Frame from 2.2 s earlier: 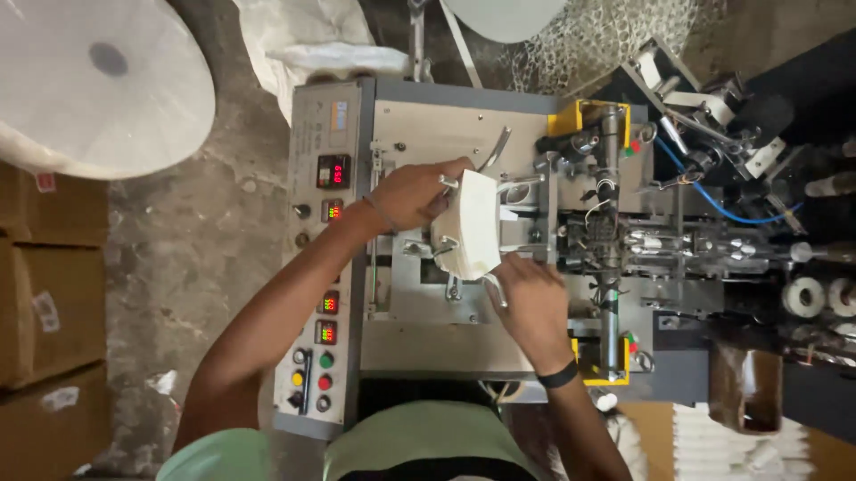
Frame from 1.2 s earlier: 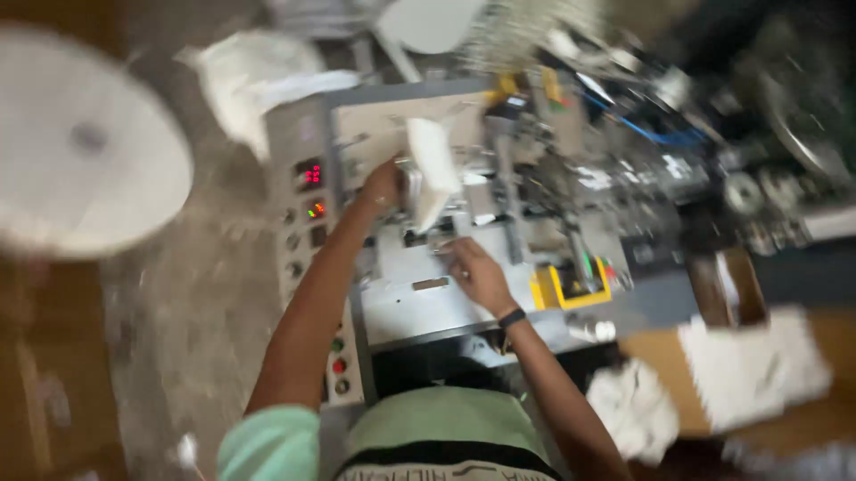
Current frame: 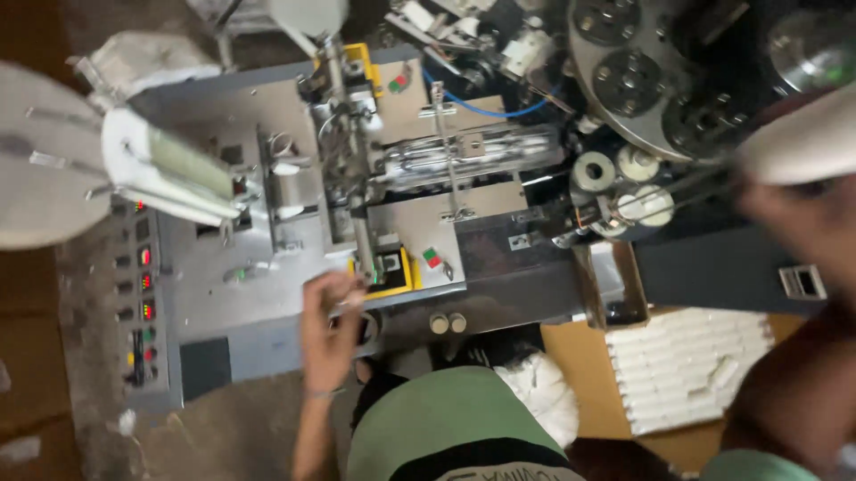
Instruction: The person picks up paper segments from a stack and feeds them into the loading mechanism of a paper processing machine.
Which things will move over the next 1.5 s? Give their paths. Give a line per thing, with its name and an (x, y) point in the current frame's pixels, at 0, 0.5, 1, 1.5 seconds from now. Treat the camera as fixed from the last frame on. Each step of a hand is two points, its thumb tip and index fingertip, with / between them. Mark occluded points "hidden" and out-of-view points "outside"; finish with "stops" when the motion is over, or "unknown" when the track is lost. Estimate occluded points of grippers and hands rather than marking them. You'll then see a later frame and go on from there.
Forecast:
stack of nested white paper cups: (805, 142) (589, 306) (502, 235) (478, 225)
left hand: (351, 305)/(333, 283) (455, 297)/(479, 297) (394, 340)/(401, 338) (353, 393)/(355, 390)
right hand: (732, 201)/(728, 177) (532, 337)/(538, 296) (475, 246)/(483, 234) (475, 265)/(484, 243)

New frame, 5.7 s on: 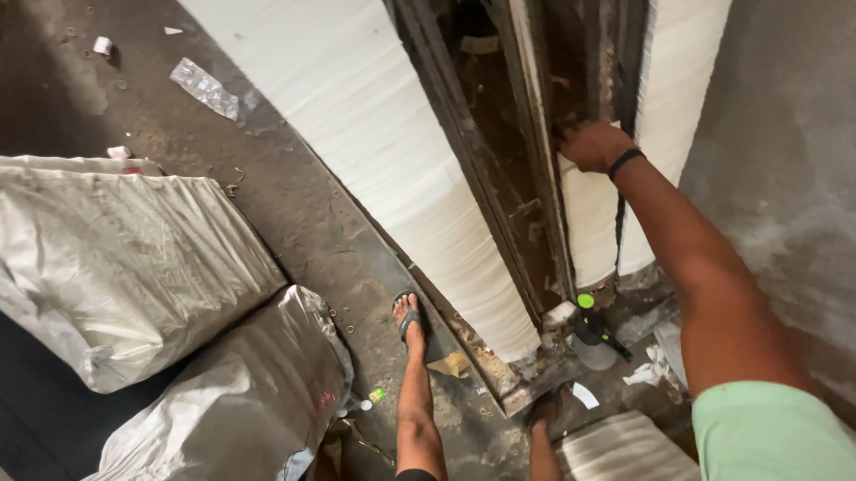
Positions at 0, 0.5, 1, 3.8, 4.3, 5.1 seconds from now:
right hand: (575, 154)/(558, 143) (578, 165)/(576, 150) (399, 185)/(387, 184) unknown

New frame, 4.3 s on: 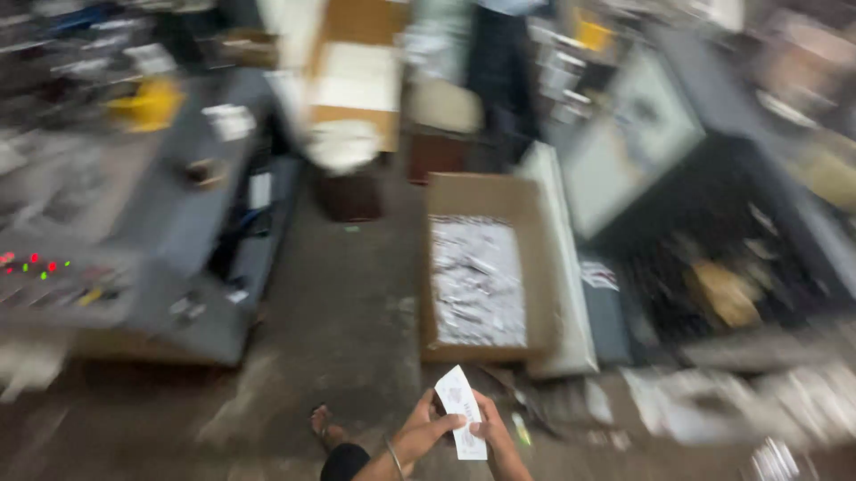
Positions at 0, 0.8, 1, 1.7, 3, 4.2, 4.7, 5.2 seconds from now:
stack of printed paper cup blanks: (461, 412) (127, 174) (76, 102) (53, 89) stops
left hand: (456, 412)/(448, 393) (102, 261)/(119, 265) (73, 202)/(87, 209) (119, 150)/(134, 159) outside outside outside outside
right hand: (472, 423)/(464, 392) (132, 161)/(135, 169) (103, 128)/(101, 99) (72, 95)/(64, 78) outside (1, 83)/outside outside outside

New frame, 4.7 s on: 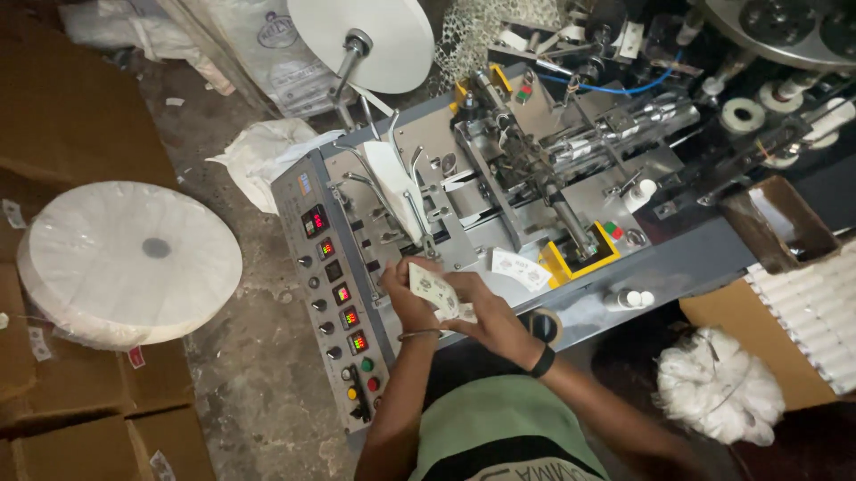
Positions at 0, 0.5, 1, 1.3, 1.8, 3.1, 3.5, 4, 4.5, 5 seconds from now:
small bundle of printed paper cup blanks: (439, 293) (451, 309) (448, 320) (460, 313) (468, 313) (462, 311) (468, 312) (455, 311) (447, 314) (460, 311)
left hand: (389, 262)/(419, 271) (423, 284)/(441, 286) (429, 287)/(439, 312) (449, 326)/(448, 314) (470, 305)/(461, 281) (451, 329)/(455, 312) (467, 309)/(463, 288) (433, 277)/(451, 296) (407, 299)/(425, 299) (445, 335)/(449, 311)
right hand: (445, 326)/(444, 280) (434, 331)/(439, 296) (438, 352)/(431, 319) (481, 314)/(472, 290) (501, 301)/(501, 270) (524, 283)/(524, 260) (513, 282)/(516, 263) (451, 339)/(449, 300) (465, 325)/(458, 294) (526, 279)/(534, 260)

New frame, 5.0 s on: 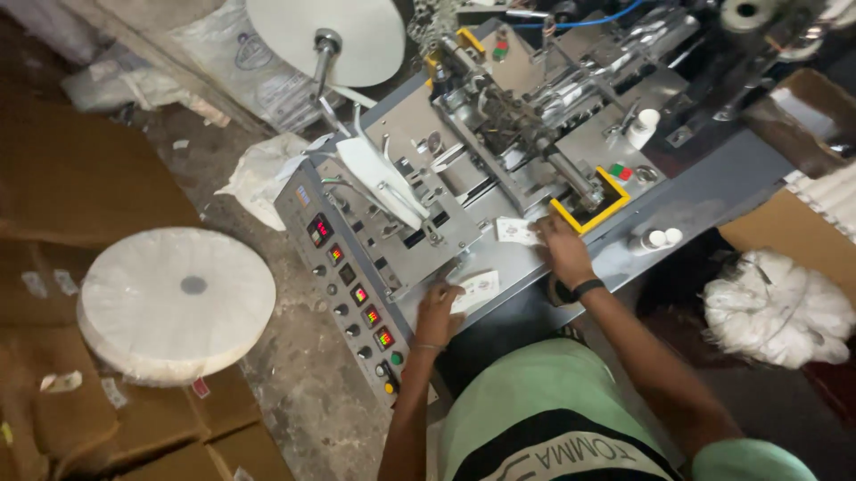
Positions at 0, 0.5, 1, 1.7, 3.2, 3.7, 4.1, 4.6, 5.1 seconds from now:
small bundle of printed paper cup blanks: (475, 290) (445, 287) (476, 286) (473, 291) (465, 286) (436, 289) (434, 291) (471, 286) (441, 285)
left hand: (464, 317)/(463, 293) (417, 263)/(436, 265) (451, 270)/(459, 295) (459, 314)/(457, 292) (454, 289)/(437, 272) (381, 263)/(426, 280) (385, 274)/(421, 288) (457, 306)/(462, 290) (405, 263)/(426, 263)
right hand: (533, 245)/(537, 224) (468, 319)/(445, 282) (462, 349)/(463, 335) (492, 300)/(475, 271) (525, 247)/(524, 222) (444, 311)/(441, 262) (450, 309)/(442, 276) (540, 256)/(535, 235) (458, 316)/(443, 275)

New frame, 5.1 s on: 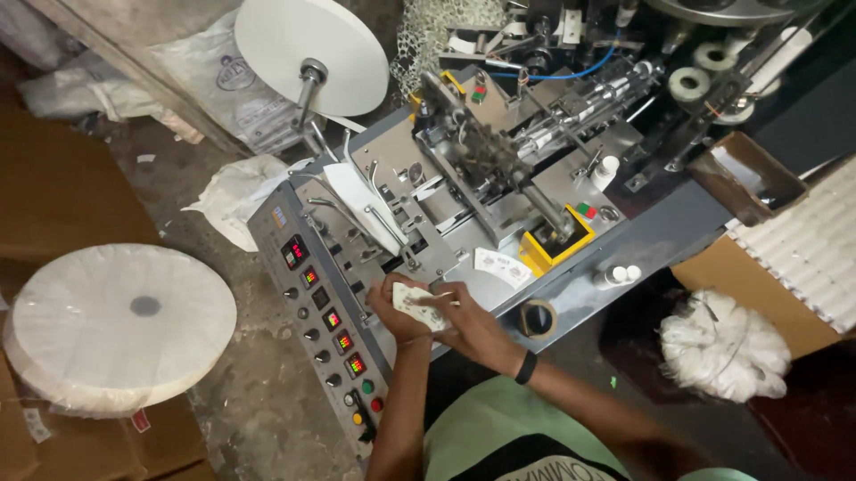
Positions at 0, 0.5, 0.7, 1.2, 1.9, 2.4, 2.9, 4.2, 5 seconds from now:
stack of printed paper cup blanks: (503, 267) (503, 267) (503, 267) (490, 266) (395, 281) (382, 297) (370, 312) (485, 278) (485, 278)
small bundle of printed paper cup blanks: (420, 306) (449, 303) (432, 313) (442, 309) (405, 331) (405, 331) (405, 331) (405, 331) (403, 323)
thin bundle of printed paper cup blanks: hidden hidden hidden hidden hidden hidden hidden (426, 338) (356, 337)
left hand: (385, 283)/(405, 284) (415, 291)/(425, 315) (390, 304)/(404, 302) (437, 329)/(434, 305) (365, 263)/(393, 262) (345, 285)/(353, 275) (328, 296)/(340, 290) (395, 313)/(424, 324) (311, 333)/(335, 326)
right hand: (436, 336)/(424, 295) (433, 363)/(444, 340) (444, 323)/(434, 296) (502, 285)/(501, 262) (423, 319)/(388, 285) (387, 279)/(366, 268) (413, 339)/(396, 310) (427, 367)/(425, 314) (438, 329)/(426, 300)

